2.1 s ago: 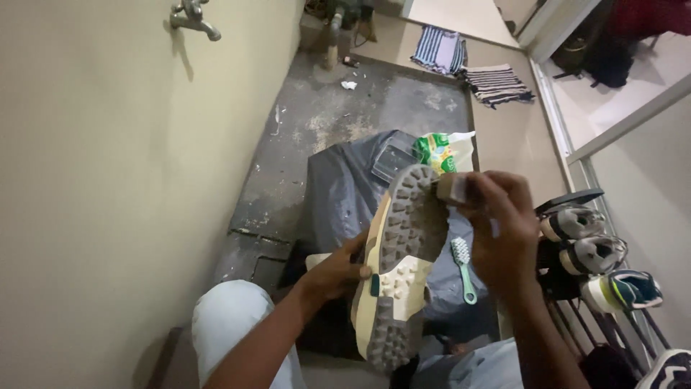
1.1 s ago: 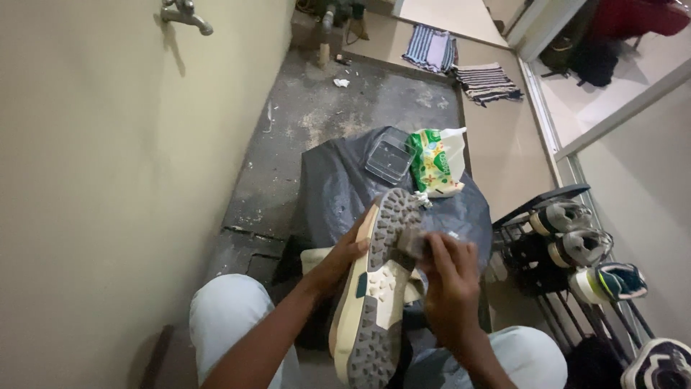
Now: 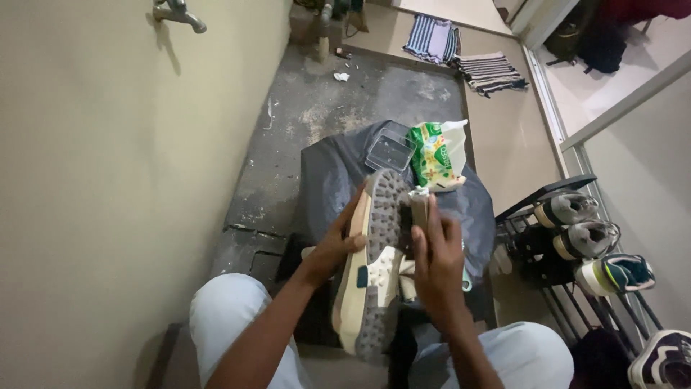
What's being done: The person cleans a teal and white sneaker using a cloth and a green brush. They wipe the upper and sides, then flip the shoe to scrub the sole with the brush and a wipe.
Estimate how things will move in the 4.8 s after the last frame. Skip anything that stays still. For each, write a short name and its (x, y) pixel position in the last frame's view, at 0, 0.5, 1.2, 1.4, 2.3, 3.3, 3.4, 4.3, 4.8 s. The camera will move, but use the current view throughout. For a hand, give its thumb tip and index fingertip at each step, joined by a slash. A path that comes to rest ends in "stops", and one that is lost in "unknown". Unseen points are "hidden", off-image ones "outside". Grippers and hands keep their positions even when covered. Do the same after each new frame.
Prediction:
teal and cream sneaker with grey studded sole: (371, 263) (380, 274) (376, 256) (375, 263) (375, 261) (329, 206) (326, 202) (334, 202) (358, 210)
wooden block scrub brush: (417, 216) (441, 186) (437, 203) (425, 201) (422, 201) (391, 141) (387, 141) (406, 139) (444, 172)
left hand: (374, 241)/(368, 181) (378, 253)/(378, 191) (372, 244)/(370, 178) (375, 249)/(371, 184) (364, 253)/(367, 182) (320, 187)/(298, 139) (329, 180)/(298, 129) (344, 190)/(308, 132) (383, 216)/(343, 142)
right hand: (416, 231)/(430, 197) (444, 189)/(458, 160) (440, 211)/(450, 179) (426, 211)/(439, 181) (440, 213)/(433, 191) (388, 144)/(392, 139) (388, 146)/(391, 143) (407, 143)/(412, 130) (442, 168)/(452, 153)

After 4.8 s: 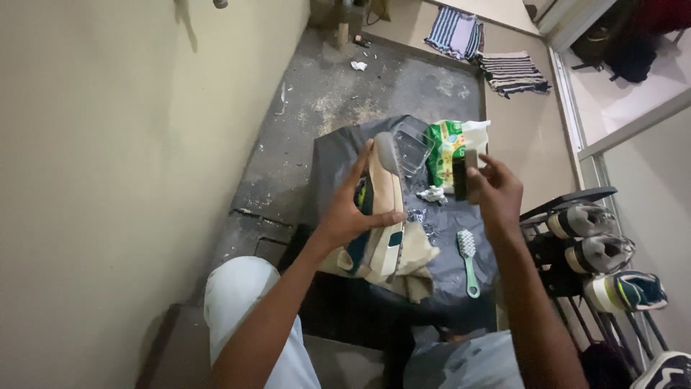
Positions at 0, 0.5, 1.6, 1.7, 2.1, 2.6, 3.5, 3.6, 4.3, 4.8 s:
teal and cream sneaker with grey studded sole: (377, 209) (411, 235) (442, 252) (441, 251) (439, 250) (434, 247) (425, 247) (424, 247) (428, 252) (428, 251)
wooden block scrub brush: (466, 175) (469, 224) (458, 220) (461, 214) (460, 216) (453, 204) (447, 216) (451, 220) (453, 214) (460, 210)
left hand: (403, 217)/(367, 135) (427, 262)/(406, 172) (442, 202)/(448, 185) (444, 206)/(447, 187) (441, 202)/(448, 188) (432, 200)/(441, 186) (416, 201)/(429, 186) (414, 203)/(427, 189) stops
right hand: (465, 170)/(476, 155) (481, 223)/(478, 204) (450, 230)/(479, 206) (461, 219)/(479, 198) (454, 224)/(476, 205) (453, 214)/(468, 195) (448, 224)/(464, 208) (448, 227)/(467, 208) (452, 222)/(471, 205) (457, 219)/(478, 199)

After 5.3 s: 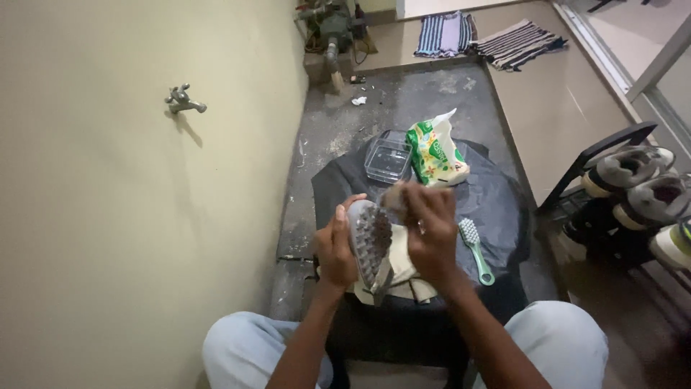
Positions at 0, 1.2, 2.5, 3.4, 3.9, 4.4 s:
teal and cream sneaker with grey studded sole: (369, 246) (363, 240) (363, 239) (356, 240) stops
wooden block scrub brush: (394, 199) (393, 206) (387, 209) stops
left hand: (337, 213)/(364, 199) (330, 201)/(355, 187) (333, 201)/(358, 189) (324, 199)/(348, 186) (321, 199)/(346, 185) (314, 201)/(338, 187)
right hand: (406, 208)/(405, 186) (404, 210)/(399, 194) (394, 215)/(390, 199) (400, 214)/(393, 199) (397, 215)/(396, 196) (392, 218)/(397, 194)

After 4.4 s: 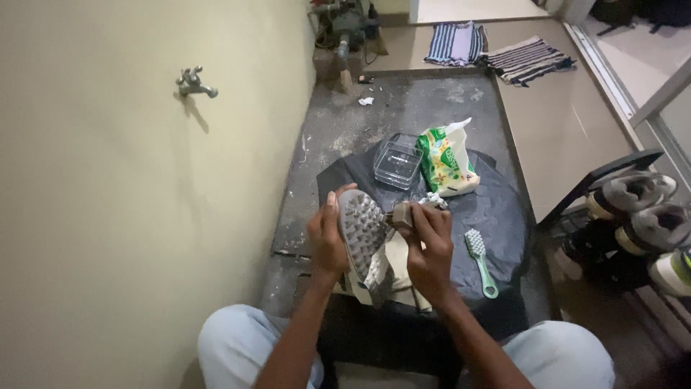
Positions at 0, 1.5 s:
wooden block scrub brush: (402, 216) (381, 221)
right hand: (405, 223)/(413, 199) (395, 232)/(392, 205)

